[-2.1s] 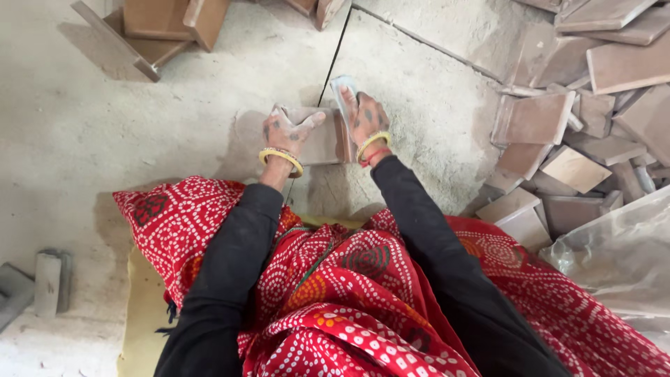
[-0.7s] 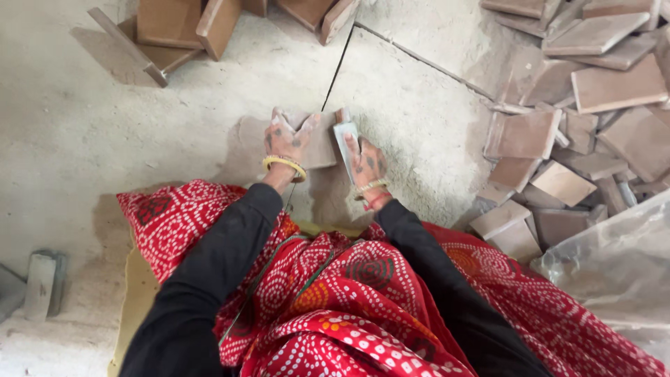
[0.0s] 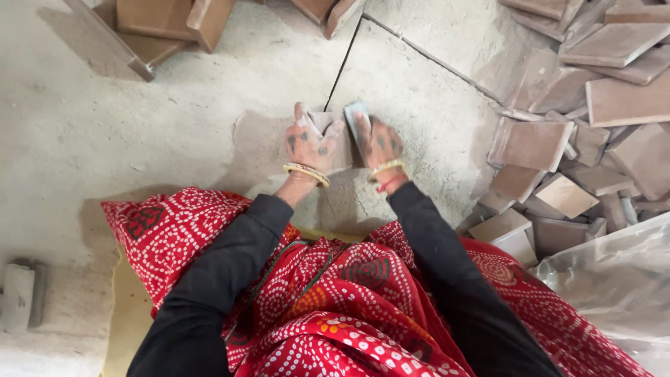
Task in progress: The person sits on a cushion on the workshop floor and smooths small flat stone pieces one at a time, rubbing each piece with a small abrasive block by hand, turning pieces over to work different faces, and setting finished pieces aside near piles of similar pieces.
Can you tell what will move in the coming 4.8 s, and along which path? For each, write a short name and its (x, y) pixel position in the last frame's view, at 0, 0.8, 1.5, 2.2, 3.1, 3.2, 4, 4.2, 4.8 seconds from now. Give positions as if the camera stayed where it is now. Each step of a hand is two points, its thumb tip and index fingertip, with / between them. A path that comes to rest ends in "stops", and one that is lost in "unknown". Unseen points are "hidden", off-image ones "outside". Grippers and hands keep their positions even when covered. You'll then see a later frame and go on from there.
pale blue abrasive block: (357, 124) (376, 170) (361, 130) (357, 104) (354, 117) (348, 97) (358, 123) (346, 90) (366, 160)
left hand: (340, 125)/(309, 113) (329, 111)/(322, 110) (345, 136)/(338, 120) (350, 137)/(340, 114) (325, 124)/(319, 108) (327, 122)/(319, 106) (328, 124)/(323, 108) (327, 126)/(319, 109) (322, 122)/(310, 101)
right hand: (364, 120)/(361, 112) (376, 164)/(379, 167) (361, 141)/(360, 123) (354, 104)/(370, 91) (356, 123)/(354, 111) (346, 90)/(361, 81) (358, 124)/(367, 126) (342, 82)/(350, 84) (361, 154)/(367, 155)

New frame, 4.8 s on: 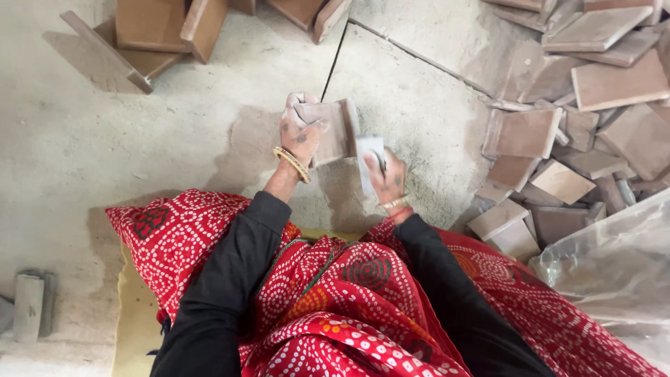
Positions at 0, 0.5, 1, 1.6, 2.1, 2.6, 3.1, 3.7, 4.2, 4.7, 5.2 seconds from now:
small brown T-shaped stone piece: (333, 132) (328, 137) (328, 133) (332, 133) (337, 127) (347, 123) (347, 129) (339, 128) (333, 130) stops
pale blue abrasive block: (370, 160) (349, 113) (350, 135) (346, 92) (373, 176) (366, 138) (366, 153) (354, 123) (346, 147) (340, 115) (343, 120)
left hand: (323, 124)/(311, 104) (324, 128)/(316, 111) (325, 127)/(313, 107) (324, 125)/(315, 106) (326, 120)/(316, 102) (343, 125)/(333, 107) (338, 124)/(329, 109) (335, 124)/(322, 106) (305, 99)/(302, 96) (317, 100)/(318, 108) (315, 96)/(311, 94)
right hand: (364, 154)/(370, 155) (350, 107)/(360, 105) (352, 142)/(360, 126) (350, 81)/(356, 86) (371, 169)/(378, 168) (366, 139)/(377, 128) (365, 154)/(376, 140) (359, 131)/(362, 106) (345, 160)/(353, 150) (343, 133)/(347, 114) (357, 144)/(352, 121)

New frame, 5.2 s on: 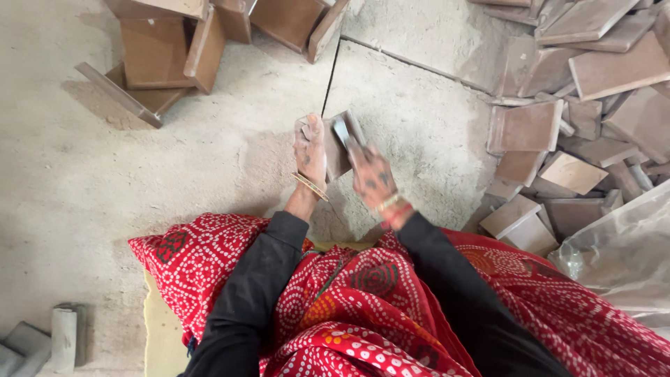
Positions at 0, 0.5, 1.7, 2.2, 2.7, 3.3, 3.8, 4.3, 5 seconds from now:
small brown T-shaped stone piece: (336, 149) (332, 147) (342, 142) (343, 142) (337, 141) (335, 129) (343, 128) (337, 133) (346, 140)
pale blue abrasive block: (343, 135) (331, 104) (345, 110) (353, 141) (350, 138) (311, 140) (301, 109) (299, 130) (313, 142)
left hand: (314, 116)/(310, 114) (315, 115)/(317, 119) (347, 120)/(333, 111) (332, 117)/(331, 114) (305, 111)/(332, 106) (285, 114)/(322, 102) (295, 119)/(319, 113) (281, 123)/(318, 110) (299, 118)/(335, 121)
right hand: (359, 157)/(352, 135) (344, 128)/(336, 110) (352, 129)/(349, 104) (362, 163)/(357, 140) (359, 158)/(353, 136) (321, 162)/(318, 140) (313, 131)/(307, 109) (315, 150)/(308, 131) (327, 164)/(319, 144)

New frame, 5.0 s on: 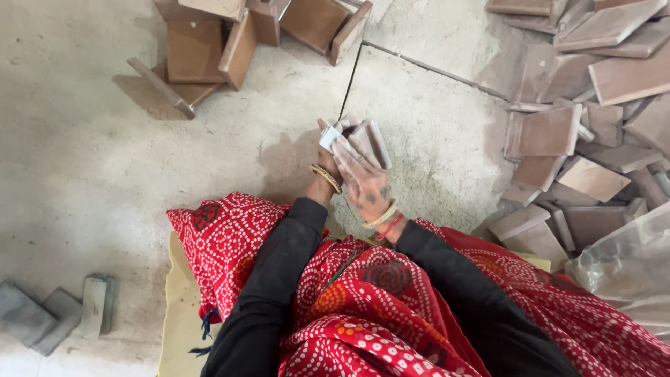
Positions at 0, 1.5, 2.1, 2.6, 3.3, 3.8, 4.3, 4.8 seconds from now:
small brown T-shaped stone piece: (364, 143) (342, 146) (352, 147) (346, 157) (353, 134) (359, 140) stops
pale blue abrasive block: (331, 139) (360, 140) (374, 124) (362, 125) (365, 125) (331, 125) (327, 114) (325, 101)
left hand: (320, 121)/(355, 125) (323, 115)/(330, 125) (351, 141)/(342, 131) (354, 161)/(345, 140) (359, 132)/(341, 100) (304, 113)/(334, 102) (319, 121)/(330, 106) (318, 124)/(325, 102)
right hand: (344, 161)/(337, 141) (374, 157)/(367, 148) (384, 145)/(382, 131) (376, 154)/(367, 134) (373, 141)/(366, 116) (329, 155)/(333, 125) (326, 144)/(325, 120) (320, 133)/(324, 102)

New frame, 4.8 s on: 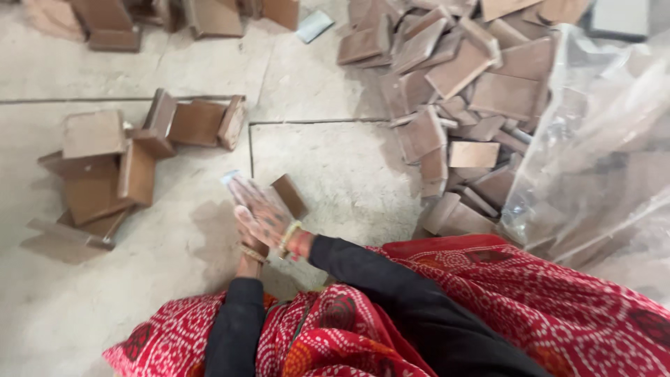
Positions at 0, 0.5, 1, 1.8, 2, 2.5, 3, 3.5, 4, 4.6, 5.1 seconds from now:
pale blue abrasive block: (233, 184) (264, 188) (290, 211) (295, 207) (298, 208) (260, 206) (287, 202) (312, 199) (304, 208) (297, 205) (279, 177)
left hand: (239, 205)/(241, 183) (250, 186)/(256, 182) (265, 191)/(259, 177) (267, 184)/(266, 186) (272, 186)/(267, 188) (231, 197)/(261, 185) (237, 194)/(260, 182) (265, 183)/(260, 184) (285, 180)/(270, 181) (281, 180)/(267, 181) (278, 176)/(262, 176)
right hand: (240, 213)/(234, 185) (273, 211)/(270, 192) (306, 244)/(300, 227) (311, 224)/(297, 203) (309, 224)/(299, 204) (291, 225)/(274, 208) (301, 233)/(289, 210) (323, 201)/(322, 186) (299, 214)/(297, 194) (301, 237)/(288, 210) (286, 238)/(278, 189)

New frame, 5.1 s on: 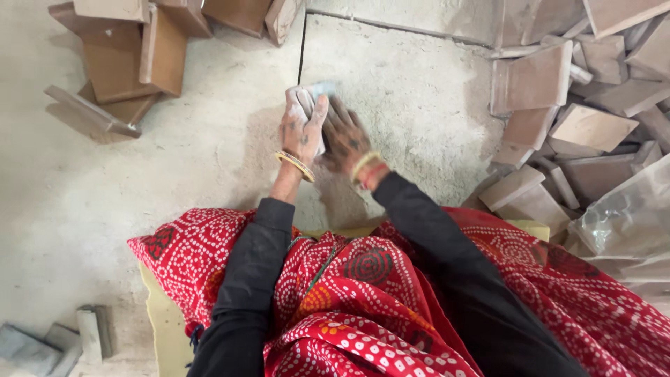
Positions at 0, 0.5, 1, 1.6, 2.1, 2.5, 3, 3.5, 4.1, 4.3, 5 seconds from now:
small brown T-shaped stone piece: (317, 121) (319, 119) (319, 119) (319, 118) (318, 119) (314, 116) (301, 125) (306, 132) (312, 134) stops
pale blue abrasive block: (326, 95) (326, 92) (329, 97) (333, 86) (331, 97) (334, 136) (342, 139) (331, 104) (336, 85) (334, 81) (341, 97)
left hand: (325, 97)/(307, 91) (327, 99)/(310, 92) (330, 99)/(310, 92) (327, 96)/(308, 90) (333, 100)/(311, 91) (309, 94)/(295, 86) (286, 107)/(266, 102) (293, 112)/(267, 113) (304, 115)/(276, 117) (303, 114)/(274, 116) (302, 110)/(276, 115)
right hand: (317, 167)/(321, 111) (324, 171)/(321, 111) (323, 178)/(323, 114) (318, 162)/(329, 103) (318, 174)/(326, 112) (330, 185)/(329, 149) (352, 157)/(348, 135) (332, 110)/(340, 101) (333, 91)/(342, 83) (335, 93)/(341, 83) (337, 109)/(347, 93)

